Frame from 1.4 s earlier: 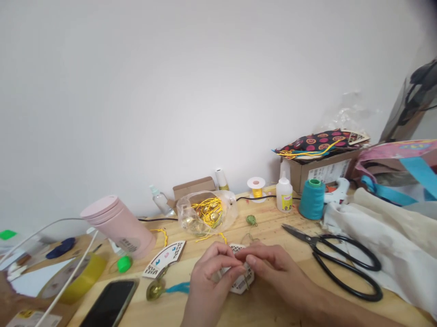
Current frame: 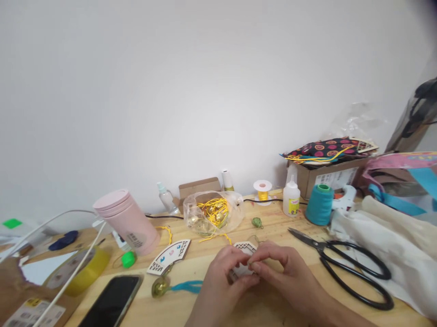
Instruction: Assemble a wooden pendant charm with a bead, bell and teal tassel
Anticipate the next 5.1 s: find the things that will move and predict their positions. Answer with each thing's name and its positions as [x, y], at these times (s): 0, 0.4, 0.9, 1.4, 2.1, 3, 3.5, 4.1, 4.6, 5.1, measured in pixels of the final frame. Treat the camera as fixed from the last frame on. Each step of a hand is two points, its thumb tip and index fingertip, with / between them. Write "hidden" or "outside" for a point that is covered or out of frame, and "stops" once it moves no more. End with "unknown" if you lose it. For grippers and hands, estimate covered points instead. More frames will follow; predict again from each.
gold metal bell: hidden hidden hidden [215, 209] [231, 262] [238, 268] [240, 265] [241, 265] [251, 268] [251, 273]
left hand: [255, 277]/[256, 265] [262, 275]/[265, 275] [229, 218]/[231, 219] [218, 208]/[217, 209] [232, 256]/[234, 253] [235, 261]/[239, 253] [237, 263]/[237, 261] [236, 261]/[240, 261] [242, 273]/[251, 266] [240, 281]/[256, 278]
right hand: [252, 263]/[248, 269] [251, 265]/[247, 270] [256, 252]/[251, 249] [255, 254]/[251, 253] [257, 271]/[253, 278] [253, 270]/[249, 275] [252, 268]/[249, 273] [252, 272]/[247, 265] [248, 281]/[243, 261] [249, 285]/[245, 267]

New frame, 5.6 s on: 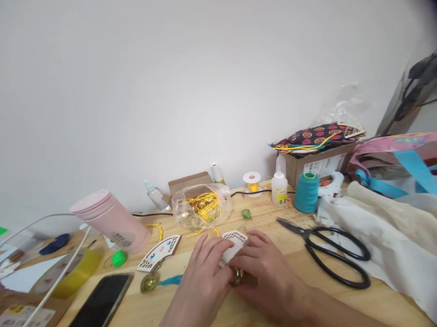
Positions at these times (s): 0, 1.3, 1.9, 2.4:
gold metal bell: [236, 275] [242, 290] [245, 294] [239, 287]
left hand: [229, 268]/[232, 277] [223, 311]/[232, 318] [240, 281]/[240, 280] [240, 273]/[239, 274]
right hand: [236, 279]/[232, 279] [258, 279]/[233, 271] [242, 279]/[233, 283] [236, 281]/[238, 282]

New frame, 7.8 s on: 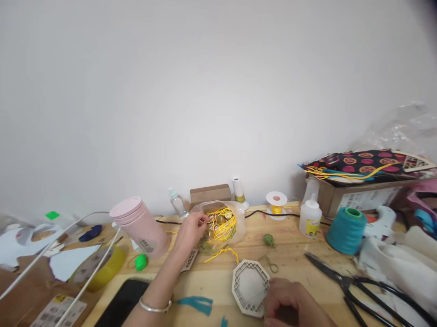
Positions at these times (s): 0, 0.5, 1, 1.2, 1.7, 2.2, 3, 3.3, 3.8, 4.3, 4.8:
gold metal bell: hidden outside outside [282, 313] [294, 317] [289, 324] stops
small gold bead: [207, 221] [192, 218] hidden hidden hidden hidden hidden hidden hidden [260, 283] [261, 281]
left hand: [207, 222]/[209, 222] [192, 217]/[195, 216] [260, 288]/[264, 278] [283, 313]/[280, 295] [274, 296]/[269, 279] [269, 286]/[270, 284] [269, 287]/[268, 284] [269, 286]/[269, 288] [271, 289]/[269, 295] [256, 289]/[257, 268] [266, 285]/[263, 270]

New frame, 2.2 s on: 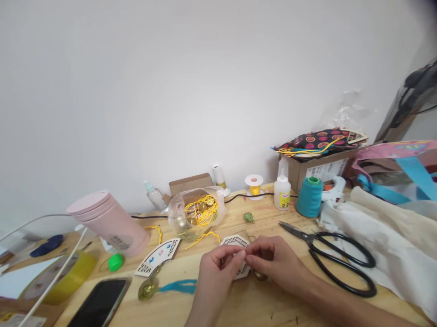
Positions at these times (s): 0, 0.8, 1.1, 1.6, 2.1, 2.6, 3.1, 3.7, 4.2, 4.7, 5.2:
left hand: [246, 252]/[247, 251] [247, 254]/[247, 253] [246, 253]/[247, 256] [248, 255]/[247, 261] [235, 259]/[235, 240] [243, 252]/[240, 241] [242, 254]/[239, 236] [242, 254]/[239, 236] [243, 259]/[244, 235] [243, 261]/[245, 236] [244, 258]/[252, 250]
right hand: [245, 257]/[242, 261] [246, 257]/[243, 260] [248, 257]/[246, 262] [250, 256]/[248, 261] [247, 256]/[245, 261] [245, 254]/[243, 255] [246, 258]/[245, 255] [245, 258]/[245, 253] [245, 255]/[240, 250] [247, 254]/[240, 257] [262, 265]/[258, 271]

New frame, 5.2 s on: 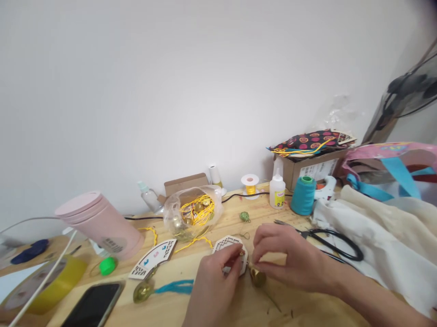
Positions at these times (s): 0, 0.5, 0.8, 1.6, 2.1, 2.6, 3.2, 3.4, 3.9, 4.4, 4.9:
gold metal bell: [258, 277] hidden hidden [258, 273] [257, 273] [257, 275] [253, 268] [252, 276] [257, 309] [254, 318] [253, 306]
small gold bead: [242, 253] [239, 255] [238, 251] [245, 251] [245, 252] [251, 260] [249, 258] [246, 266] [245, 290] [244, 297] [246, 294]
left hand: [240, 256]/[248, 248] [238, 256]/[247, 251] [237, 254]/[244, 248] [246, 255]/[242, 246] [245, 260]/[247, 244] [247, 267]/[254, 240] [242, 264]/[252, 261] [238, 275]/[247, 276] [241, 313]/[247, 315] [255, 308]/[260, 300] [249, 284]/[252, 293]
right hand: [258, 262]/[255, 268] [261, 292]/[266, 297] [255, 283]/[251, 293] [253, 263]/[259, 274] [249, 256]/[252, 265] [249, 263]/[247, 263] [252, 254]/[252, 256] [250, 263]/[249, 264] [245, 286]/[246, 288] [247, 295]/[248, 296] [250, 295]/[250, 293]

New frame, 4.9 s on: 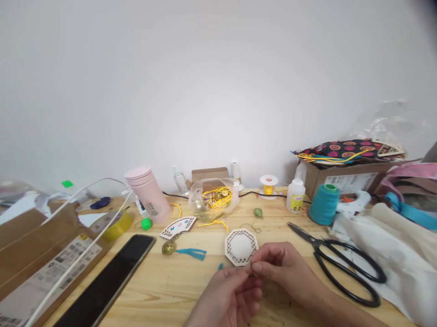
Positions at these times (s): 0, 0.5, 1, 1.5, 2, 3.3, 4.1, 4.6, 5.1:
octagonal wooden lattice pendant: [241, 247] [241, 247] [241, 247] [241, 247] [241, 247] [241, 247] [248, 227] [247, 231] [248, 231]
gold metal bell: [253, 271] [254, 266] [253, 265] [253, 261] [255, 258] hidden hidden [261, 250] [259, 250]
small gold bead: [249, 267] [251, 259] [250, 257] [250, 253] [254, 249] hidden hidden [259, 244] [258, 244]
left hand: [253, 262]/[255, 270] [255, 262]/[251, 268] [253, 261]/[250, 267] [250, 259]/[250, 262] [252, 255]/[253, 265] [249, 292]/[247, 298] [264, 234]/[265, 239] [262, 245]/[263, 249] [259, 242]/[261, 253]
right hand: [253, 267]/[253, 268] [253, 256]/[252, 259] [253, 257]/[252, 259] [253, 258]/[253, 256] [257, 249]/[257, 247] [246, 301]/[241, 314] [263, 233]/[263, 234] [259, 238]/[260, 241] [257, 245]/[255, 248]

